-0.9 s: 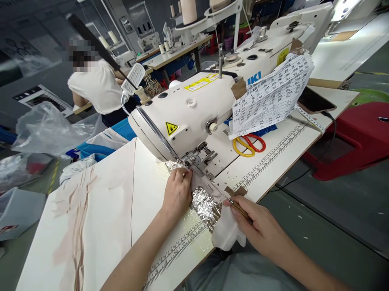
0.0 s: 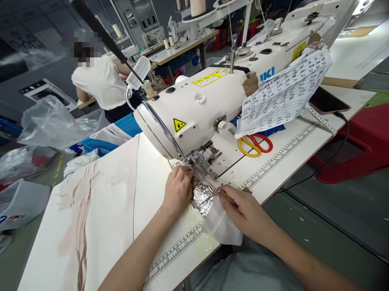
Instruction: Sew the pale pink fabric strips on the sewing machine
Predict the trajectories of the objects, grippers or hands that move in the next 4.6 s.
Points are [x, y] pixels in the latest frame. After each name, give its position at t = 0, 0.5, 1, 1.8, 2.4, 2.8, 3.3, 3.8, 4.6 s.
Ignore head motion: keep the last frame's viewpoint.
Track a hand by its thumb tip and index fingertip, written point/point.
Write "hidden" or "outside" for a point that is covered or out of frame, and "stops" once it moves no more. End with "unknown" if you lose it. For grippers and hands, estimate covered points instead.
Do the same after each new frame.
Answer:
wooden-handled awl: [224, 195] [220, 189] [217, 192] [216, 183] [208, 180] [206, 179] stops
pale pink fabric strip: [219, 217] [214, 212] [209, 208] [205, 200] [203, 200] [201, 200] [201, 200] [200, 200] [198, 199]
left hand: [187, 178]/[197, 171] [192, 182]/[198, 174] [192, 181]/[195, 170] [188, 168]/[190, 171] [189, 168]/[189, 172] [188, 168]/[190, 171] [189, 168]/[190, 171] [187, 172]/[189, 170] [184, 174]/[190, 174]
right hand: [222, 195]/[219, 203] [218, 190]/[212, 193] [217, 194]/[209, 195] [218, 188]/[213, 182] [212, 183]/[206, 178] [211, 183]/[206, 178] [211, 183]/[206, 178] [212, 185]/[206, 179] [216, 186]/[208, 180]

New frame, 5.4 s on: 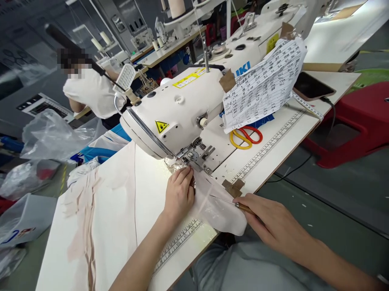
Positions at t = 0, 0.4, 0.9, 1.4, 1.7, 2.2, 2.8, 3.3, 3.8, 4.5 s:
wooden-handled awl: [239, 206] [234, 199] [227, 194] [218, 190] [213, 189] [205, 186] [212, 193] [229, 178] stops
pale pink fabric strip: [214, 202] [214, 201] [212, 199] [211, 197] [210, 195] [204, 194] [200, 181] [180, 170] [177, 168] [174, 167]
left hand: [188, 183]/[196, 171] [188, 182]/[195, 169] [192, 183]/[194, 168] [196, 185]/[196, 169] [197, 187]/[198, 171] [192, 181]/[192, 168] [197, 185]/[199, 172] stops
right hand: [248, 208]/[235, 204] [244, 203]/[231, 197] [238, 197]/[227, 194] [230, 194]/[221, 194] [225, 194]/[217, 192] [215, 189]/[210, 189] [221, 196]/[214, 196] [231, 181]/[226, 182] [230, 182]/[225, 183] [230, 183]/[223, 177]

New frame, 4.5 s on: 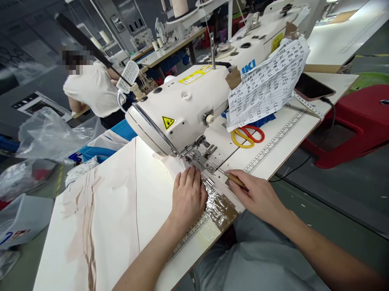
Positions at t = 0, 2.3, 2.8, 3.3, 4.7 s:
wooden-handled awl: [233, 178] hidden hidden hidden [195, 197]
pale pink fabric strip: [176, 166] hidden hidden [161, 165] [155, 162]

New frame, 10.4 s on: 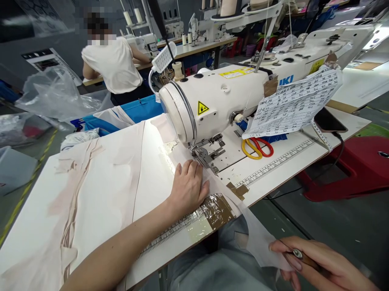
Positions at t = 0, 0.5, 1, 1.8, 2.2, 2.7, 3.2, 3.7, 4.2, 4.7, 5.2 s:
wooden-handled awl: hidden [277, 238] [251, 228] [252, 222] [259, 229] [265, 231] [258, 244] [222, 184] [207, 172] [203, 167] [203, 168]
pale pink fabric strip: [237, 209] [230, 202] [220, 203] [217, 199] [217, 199] [222, 197] [218, 210] [205, 184] [202, 182] stops
left hand: [208, 180]/[204, 167] [206, 178]/[203, 167] [194, 171]/[197, 164] [198, 173]/[199, 163] [202, 178]/[202, 166] [201, 177]/[201, 165] [191, 166]/[198, 163] [193, 160]/[192, 163] [193, 159]/[191, 161] stops

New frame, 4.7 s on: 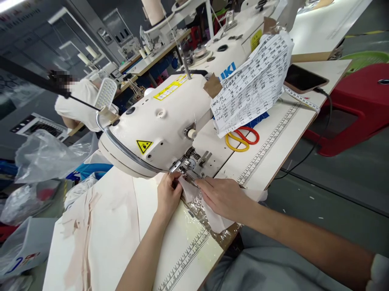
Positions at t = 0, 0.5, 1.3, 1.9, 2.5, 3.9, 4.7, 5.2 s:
wooden-handled awl: [194, 182] [195, 183] [237, 204] [284, 227] [257, 231] [219, 195] [214, 195] [202, 234]
pale pink fabric strip: [198, 198] [197, 197] [232, 210] [236, 211] [233, 227] [215, 205] [211, 207] [192, 204]
left hand: [181, 178]/[182, 178] [181, 178]/[181, 179] [185, 185]/[191, 179] [188, 194]/[194, 180] [185, 193]/[193, 178] [184, 190]/[191, 181] [187, 190]/[188, 178] [183, 176]/[185, 179]

